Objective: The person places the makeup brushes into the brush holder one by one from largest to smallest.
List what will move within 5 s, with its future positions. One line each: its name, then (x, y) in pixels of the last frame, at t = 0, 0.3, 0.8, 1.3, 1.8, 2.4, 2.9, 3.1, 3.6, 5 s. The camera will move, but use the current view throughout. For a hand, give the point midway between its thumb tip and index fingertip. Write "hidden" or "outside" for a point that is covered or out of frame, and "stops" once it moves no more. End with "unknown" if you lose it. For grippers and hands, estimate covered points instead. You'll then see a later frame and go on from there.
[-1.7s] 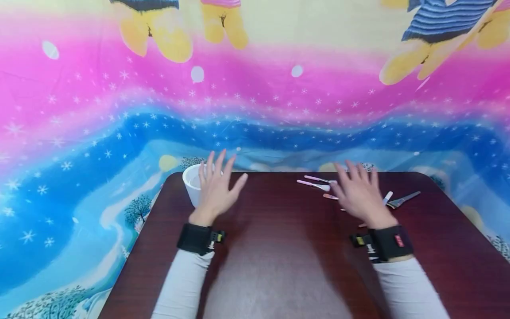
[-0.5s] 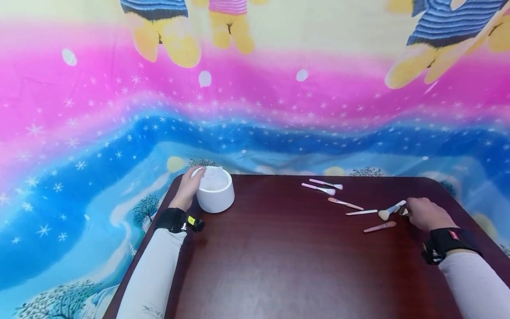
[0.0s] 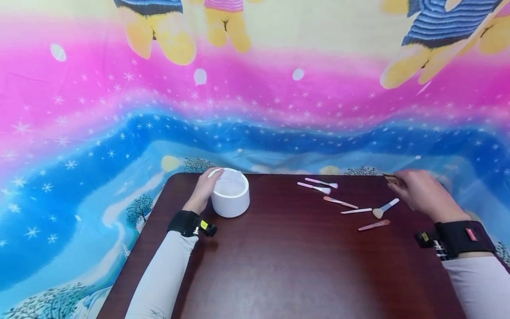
white round brush holder: (229, 193) (251, 200) (276, 210) (279, 215) stops
brown fan brush: (392, 180) (361, 161) (304, 163) (288, 188) stops
blue-handled brush with beige bristles: (386, 207) (386, 207) (386, 207) (386, 207) (386, 207) (386, 207) (388, 210) (391, 198) (356, 176) (291, 192)
left hand: (225, 168) (247, 174) (275, 185) (281, 188) stops
right hand: (395, 187) (361, 160) (307, 157) (292, 176) (326, 170) (381, 196) (396, 215) (398, 207) (363, 187) (308, 177)

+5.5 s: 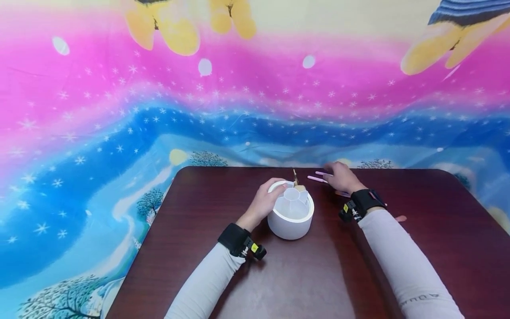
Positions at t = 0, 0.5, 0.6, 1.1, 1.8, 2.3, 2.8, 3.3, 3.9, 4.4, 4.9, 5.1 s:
pink brush with pink bristles: (321, 173) (345, 182) (349, 183) (366, 190) (377, 186) (346, 168) (310, 188) (311, 195) stops
pink brush with pink-white bristles: (318, 179) (324, 196) (334, 204) (377, 228) (396, 229) (396, 229) (396, 229) (396, 229) (391, 232) (365, 220) (340, 196) (327, 191)
right hand: (326, 172) (326, 186) (331, 191) (364, 208) (379, 189) (346, 178) (312, 197) (345, 188) (383, 219) (366, 219) (342, 198) (331, 194)

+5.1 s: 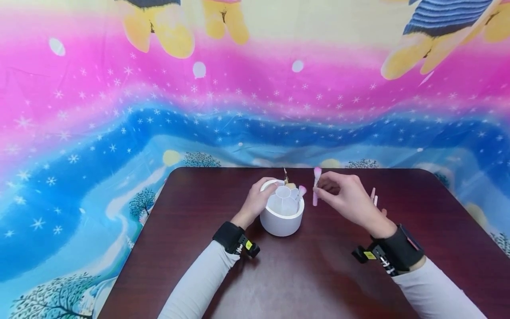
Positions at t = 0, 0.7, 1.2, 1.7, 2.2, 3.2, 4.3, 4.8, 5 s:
pink brush with pink-white bristles: (316, 186) (300, 195) stops
slim pink brush with orange tip: (373, 194) (373, 194) (373, 194) (371, 200) (367, 200) (333, 183) (297, 198) (295, 209) (295, 209)
right hand: (319, 190) (303, 196) (352, 182) (378, 194) (370, 201) (335, 188) (300, 199) (341, 190) (363, 195)

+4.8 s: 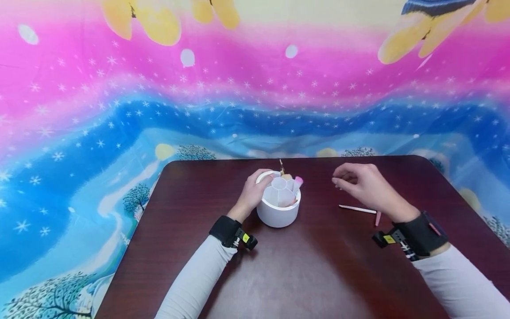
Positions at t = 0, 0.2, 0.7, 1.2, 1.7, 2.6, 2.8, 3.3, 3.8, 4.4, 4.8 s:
dusty pink brush with brown tip: (378, 217) (378, 217) (379, 212) (382, 213) (363, 190) (289, 193) (289, 201) stops
thin white brush: (358, 209) (358, 209) (358, 209) (358, 209) (358, 209) (358, 209) (358, 209) (358, 209) (352, 208) (337, 204) (312, 189)
right hand: (337, 181) (360, 185) (381, 199) (383, 213) (365, 188) (293, 187) (299, 186) (344, 185) (357, 208) (344, 209) (317, 187)

